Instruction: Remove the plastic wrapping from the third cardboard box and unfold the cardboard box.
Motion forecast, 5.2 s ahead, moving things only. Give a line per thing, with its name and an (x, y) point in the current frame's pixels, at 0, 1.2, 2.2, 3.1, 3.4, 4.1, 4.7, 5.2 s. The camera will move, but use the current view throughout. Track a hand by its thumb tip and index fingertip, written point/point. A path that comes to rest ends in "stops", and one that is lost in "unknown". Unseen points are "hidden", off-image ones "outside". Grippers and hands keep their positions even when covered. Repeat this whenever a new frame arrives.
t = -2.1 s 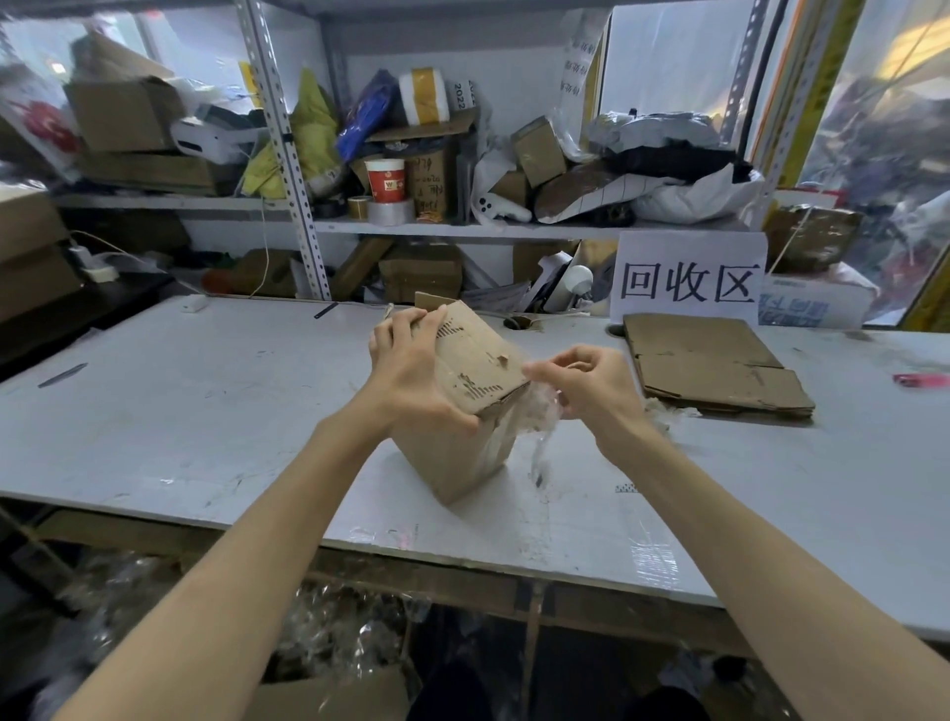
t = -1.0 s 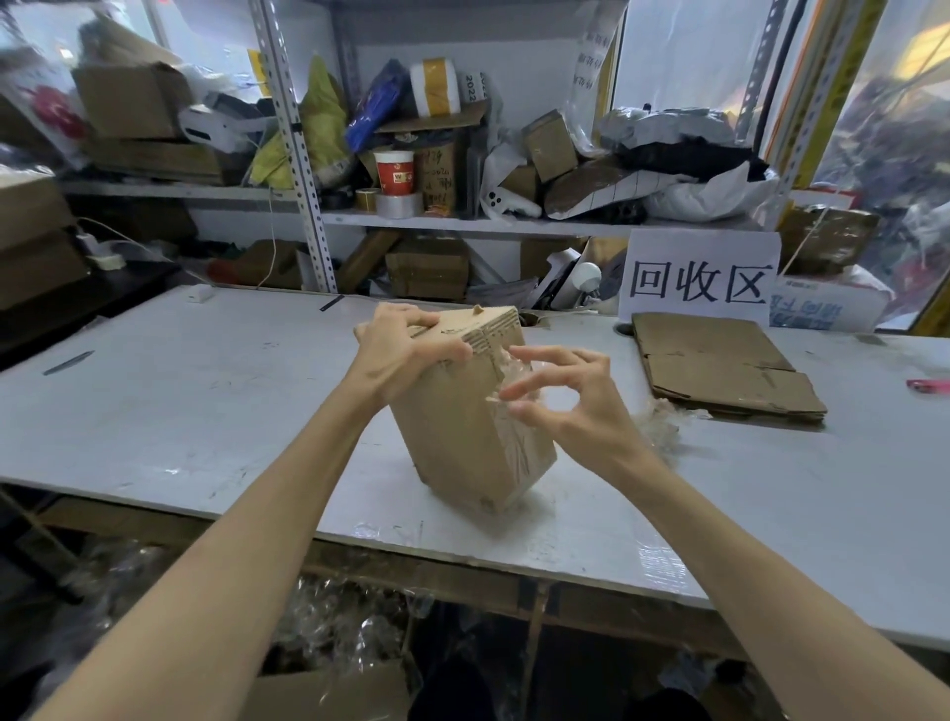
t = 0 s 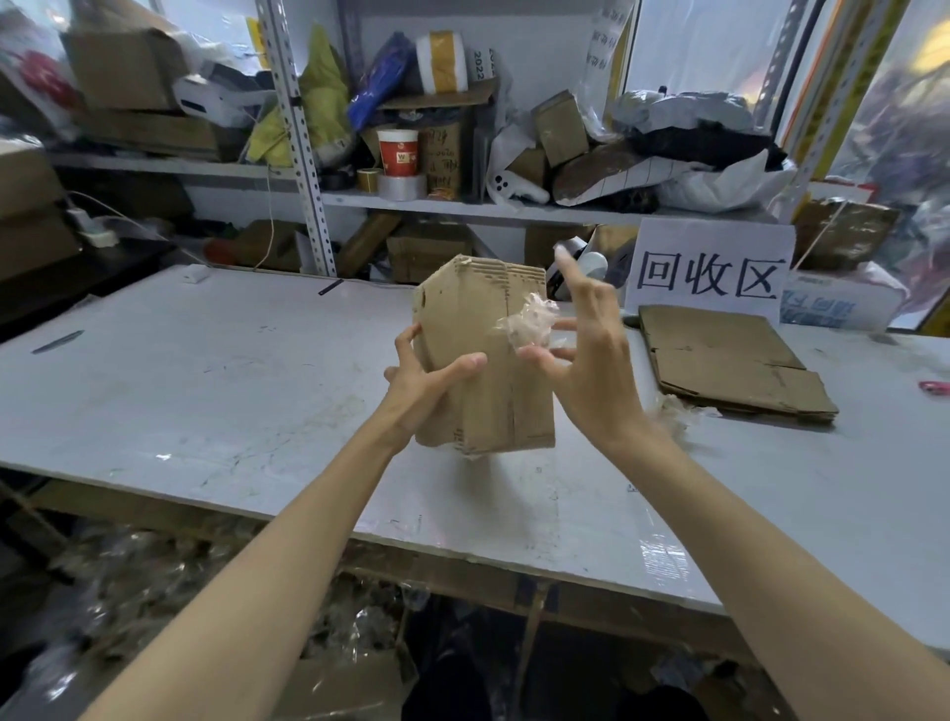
small brown cardboard box: (484, 357) (486, 382) (478, 372) (499, 370) (473, 372) (476, 391) (471, 399) (473, 406)
crumpled clear plastic tape: (530, 324) (530, 371) (539, 419) (555, 458) (548, 456) (549, 452) (528, 413) (631, 393)
left hand: (486, 354)/(428, 325) (478, 372)/(436, 345) (484, 380)/(428, 356) (514, 378)/(437, 351) (510, 361)/(421, 360) (486, 347)/(412, 372) (506, 380)/(454, 373) (470, 381)/(433, 353)
right hand: (520, 345)/(549, 264) (521, 379)/(534, 347) (529, 385)/(523, 361) (552, 432)/(531, 432) (528, 410)/(513, 394) (537, 438)/(547, 440) (526, 413)/(534, 395) (608, 392)/(638, 380)

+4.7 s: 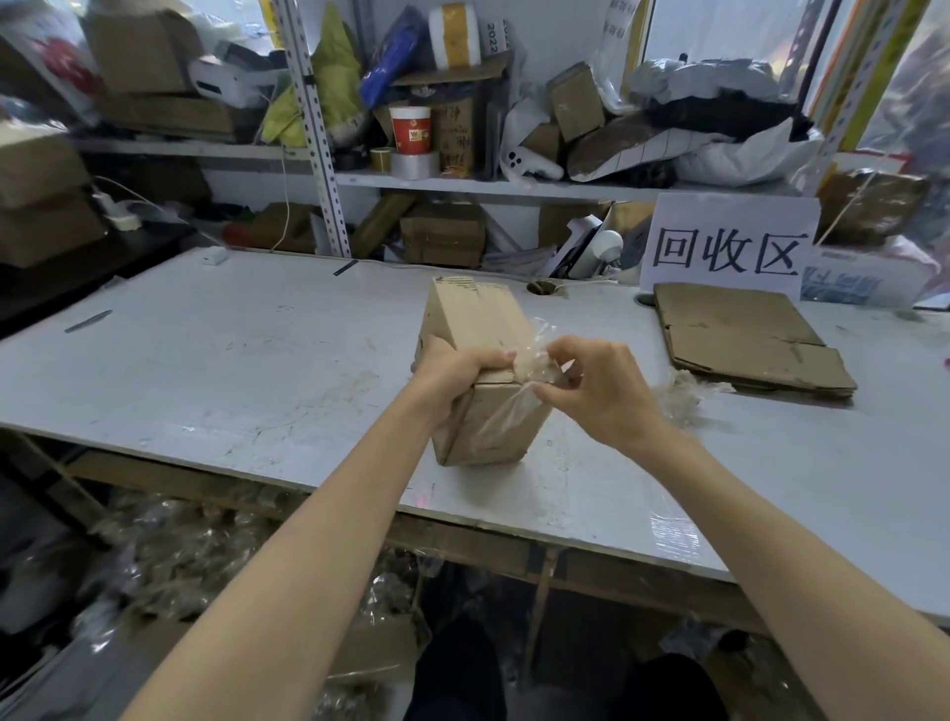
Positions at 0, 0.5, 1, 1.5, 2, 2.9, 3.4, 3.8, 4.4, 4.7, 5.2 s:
small brown cardboard box: (482, 372) (485, 379) (492, 381) (494, 375) (493, 301) (526, 325) (547, 289) (534, 300) (557, 304) (557, 282) (625, 265)
crumpled clear plastic tape: (534, 366) (634, 355) (653, 380) (669, 402) stops
left hand: (517, 351)/(466, 346) (481, 354)/(446, 327) (493, 356)/(461, 335) (476, 332)/(455, 358) (432, 267)/(438, 256) (462, 318)/(437, 260) (427, 261)/(442, 248) (409, 252)/(435, 279) (511, 301)/(455, 265) (428, 253)/(453, 263) (512, 262)/(528, 241)
right hand: (536, 383)/(544, 366) (618, 364)/(649, 352) (683, 396)/(663, 389) (503, 347)/(532, 338) (520, 335)/(542, 303) (611, 337)/(600, 314) (627, 323)/(652, 259) (652, 253)/(627, 294) (602, 304)/(649, 267) (674, 249)/(659, 258) (688, 248)/(677, 256)

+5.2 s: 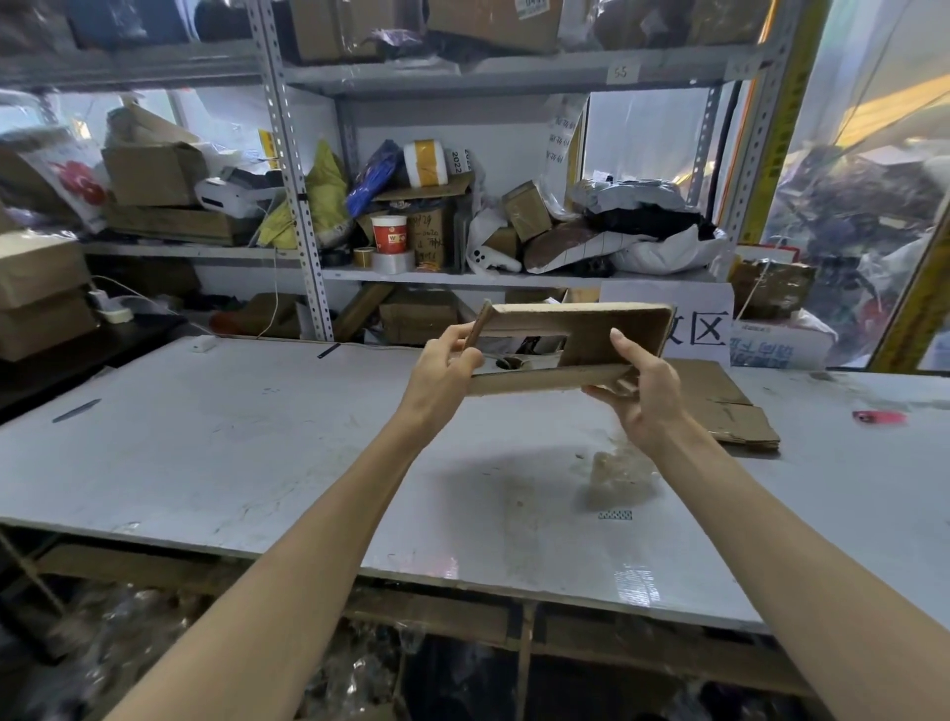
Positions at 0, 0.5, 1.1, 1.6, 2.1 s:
small brown cardboard box: (564, 348) (535, 350) (678, 343) (697, 356) (679, 391)
left hand: (475, 349)/(487, 331) (539, 313)/(490, 292) (631, 321)/(623, 320) (660, 376)/(651, 352) (653, 413)/(631, 393)
right hand: (609, 334)/(605, 339) (598, 383)/(629, 382) (731, 387)/(788, 366) (740, 382)/(779, 370) (726, 418)/(745, 408)

